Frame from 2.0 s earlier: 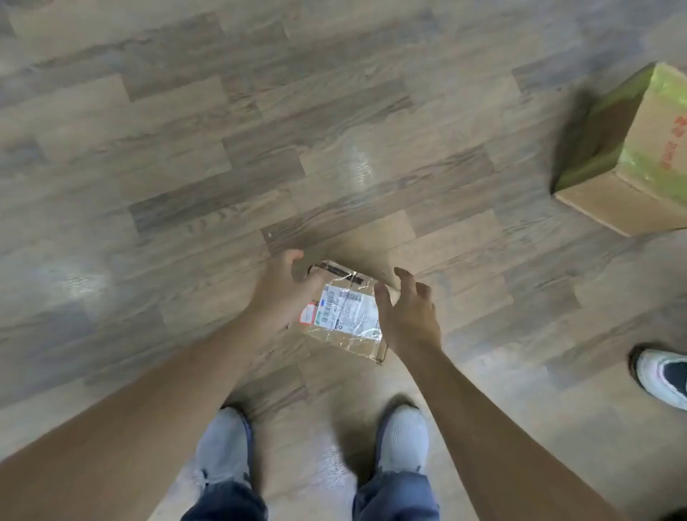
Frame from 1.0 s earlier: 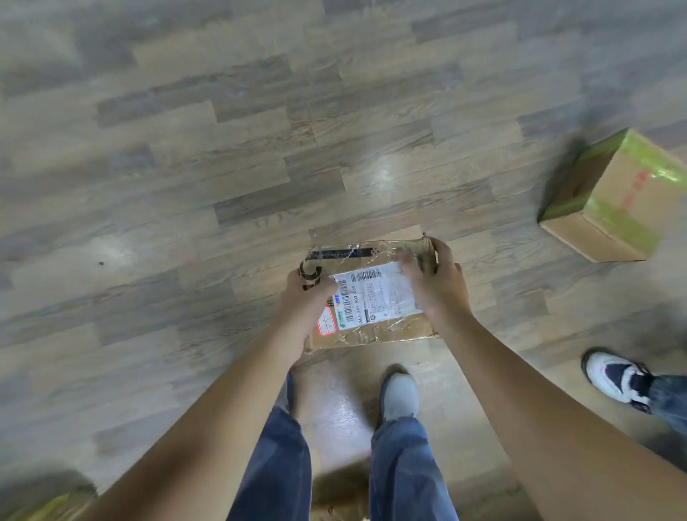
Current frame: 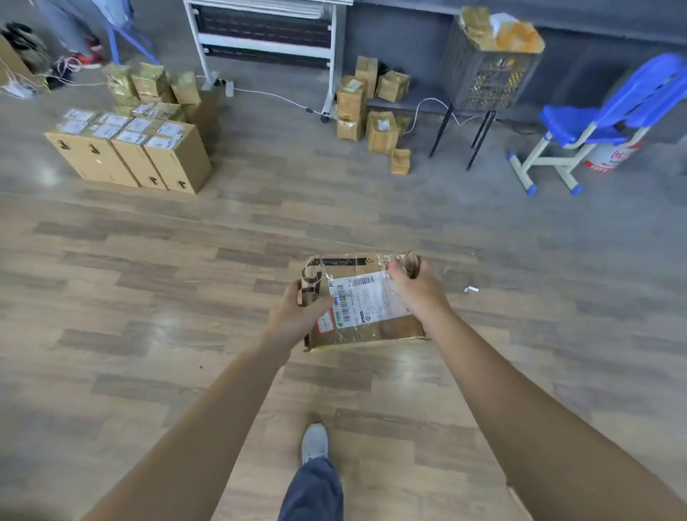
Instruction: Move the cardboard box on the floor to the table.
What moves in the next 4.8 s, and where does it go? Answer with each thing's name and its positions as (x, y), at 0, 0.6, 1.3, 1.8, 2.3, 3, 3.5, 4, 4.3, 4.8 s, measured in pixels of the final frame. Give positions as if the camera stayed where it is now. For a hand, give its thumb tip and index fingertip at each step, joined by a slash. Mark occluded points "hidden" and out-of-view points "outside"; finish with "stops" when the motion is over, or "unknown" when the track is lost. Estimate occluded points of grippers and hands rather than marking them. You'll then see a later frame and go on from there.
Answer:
small taped cardboard parcel with white label: (362, 301) (331, 165) (307, 70) (271, 16) (258, 6) outside (174, 9) (172, 19) (174, 30) (172, 50)
left hand: (332, 295)/(319, 284) (307, 159)/(289, 160) (282, 51)/(272, 64) (248, 6)/(242, 15) outside/(230, 7) outside outside/(151, 5) (152, 15)/(148, 23) (172, 32)/(170, 44) (170, 51)/(166, 59)
right hand: (390, 260)/(402, 265) (353, 136)/(363, 143) (320, 47)/(330, 64) outside/(295, 5) outside outside outside/(174, 4) (176, 15)/(181, 17) (184, 28)/(189, 28) (184, 51)/(187, 56)

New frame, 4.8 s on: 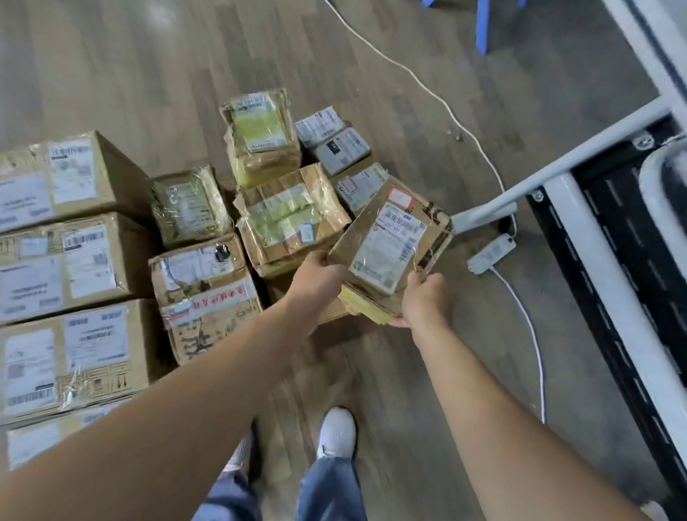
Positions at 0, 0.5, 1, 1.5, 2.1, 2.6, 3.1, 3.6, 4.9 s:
small taped cardboard parcel with white label: (389, 247) (381, 248) (360, 268) (360, 268) (360, 268) (360, 268) (360, 268) (360, 268) hidden
brown PICO cardboard box: (54, 435) (54, 435) (54, 435) (54, 435) (108, 440) (121, 499) hidden hidden hidden
left hand: (354, 274)/(340, 256) (357, 278)/(348, 261) (237, 323)/(229, 299) (19, 449)/(22, 412) (41, 473)/(43, 475) outside unknown
right hand: (416, 271)/(412, 284) (380, 286)/(391, 274) (314, 316)/(315, 289) (127, 412)/(138, 386) (156, 445)/(177, 435) (200, 496)/(220, 484) unknown

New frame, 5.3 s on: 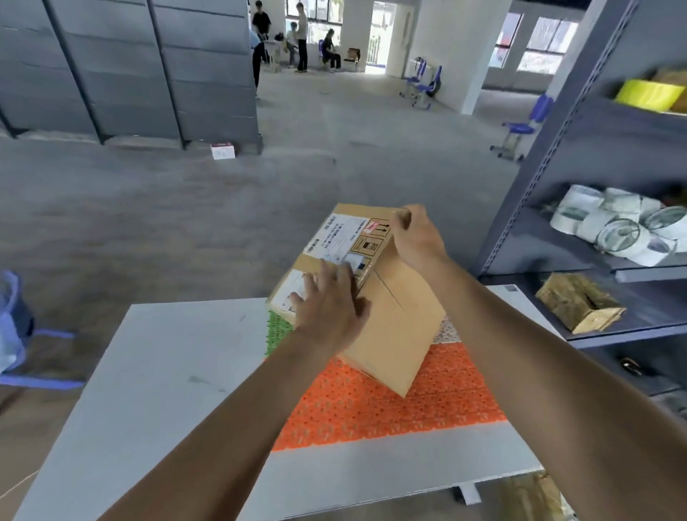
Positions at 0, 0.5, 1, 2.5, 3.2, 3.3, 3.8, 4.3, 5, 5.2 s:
brown PICO cardboard box: (363, 295) (354, 284) (353, 279) (336, 298) (325, 295) (329, 295) (328, 298) (323, 295) (318, 300) (318, 300)
left hand: (365, 297)/(340, 265) (350, 254)/(340, 227) (339, 233)/(334, 217) (271, 289)/(278, 289) (254, 301)/(270, 284) (257, 300)/(270, 284) (260, 295)/(267, 283) (264, 297)/(255, 288) outside outside
right hand: (398, 212)/(401, 215) (389, 268)/(405, 252) (400, 285)/(414, 290) (390, 291)/(389, 270) (382, 288)/(377, 270) (384, 289)/(380, 270) (381, 287)/(382, 272) (364, 297)/(364, 283) (312, 492)/(290, 462) outside

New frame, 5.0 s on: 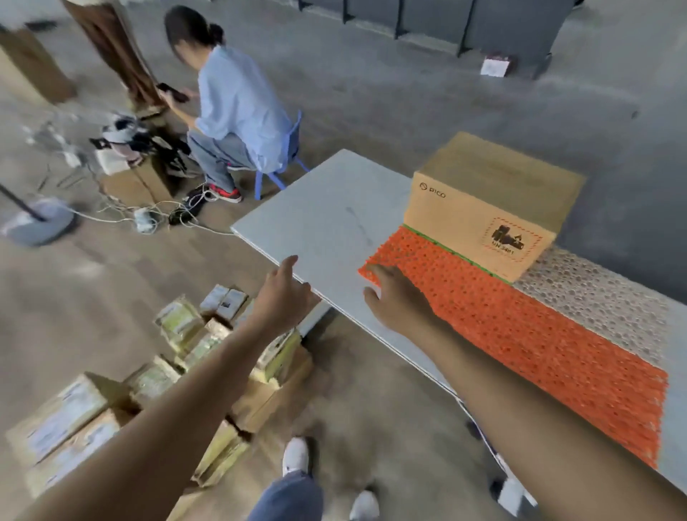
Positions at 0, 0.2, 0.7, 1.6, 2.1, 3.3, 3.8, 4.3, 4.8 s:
brown PICO cardboard box: (185, 503) (185, 503) (185, 503) (185, 503) (185, 503) outside outside (275, 501) (295, 461)
left hand: (303, 283)/(293, 257) (230, 336)/(216, 308) outside outside (35, 503)/(42, 484) outside/(130, 515) outside outside outside
right hand: (367, 286)/(367, 265) (301, 330)/(299, 306) outside/(94, 499) outside/(61, 507) (108, 507)/(126, 487) outside outside outside outside

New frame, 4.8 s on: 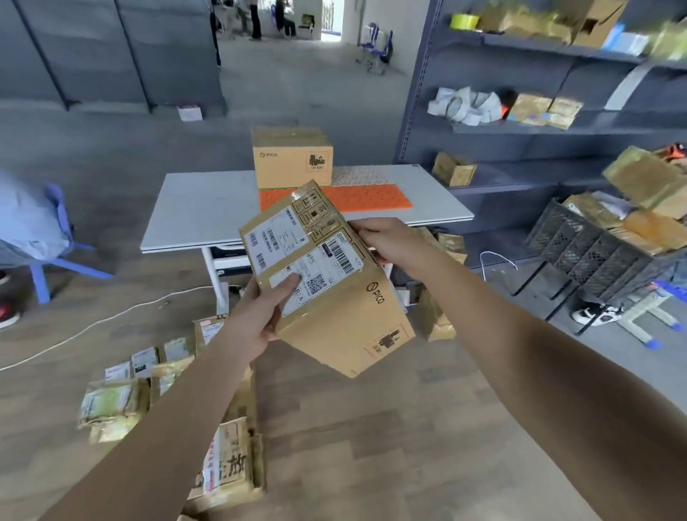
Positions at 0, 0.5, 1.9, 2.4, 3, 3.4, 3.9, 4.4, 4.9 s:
brown PICO cardboard box: (327, 279) (379, 205) (395, 152) (393, 160) (382, 168) (378, 156) (365, 164) stops
left hand: (301, 279)/(288, 268) (372, 208)/(354, 199) (383, 140)/(379, 139) (391, 114)/(387, 123) (398, 107)/(391, 121) (361, 120)/(361, 123) (337, 137)/(340, 138) (339, 140)/(329, 135) (338, 158)/(331, 135)
right hand: (359, 231)/(342, 222) (412, 168)/(404, 162) (404, 118)/(400, 118) (401, 129)/(402, 132) (414, 153)/(420, 169) (406, 141)/(412, 147) (388, 141)/(391, 135) (386, 143)/(393, 147) (386, 143)/(394, 143)

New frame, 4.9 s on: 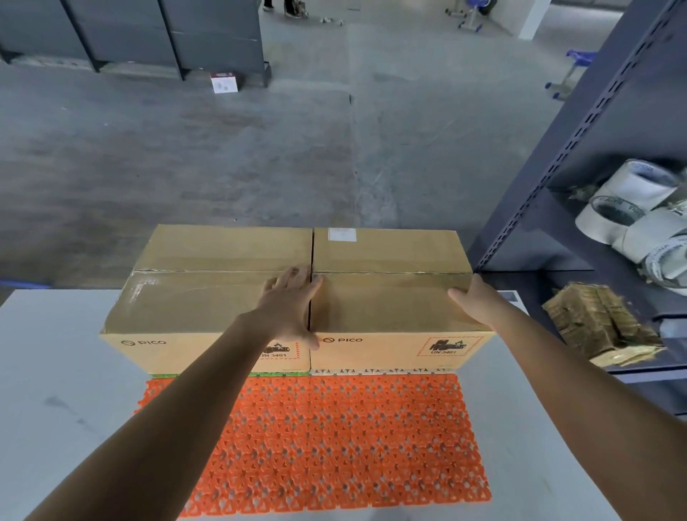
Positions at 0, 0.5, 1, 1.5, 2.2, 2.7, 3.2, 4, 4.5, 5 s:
brown PICO cardboard box: (397, 300) (389, 301) (363, 293) (363, 293) (363, 293) hidden hidden hidden hidden hidden
left hand: (318, 346)/(320, 270) (335, 340)/(321, 273) (345, 397)/(324, 349) outside unknown
right hand: (451, 290)/(471, 282) (435, 306)/(453, 281) (428, 378)/(427, 347) outside unknown

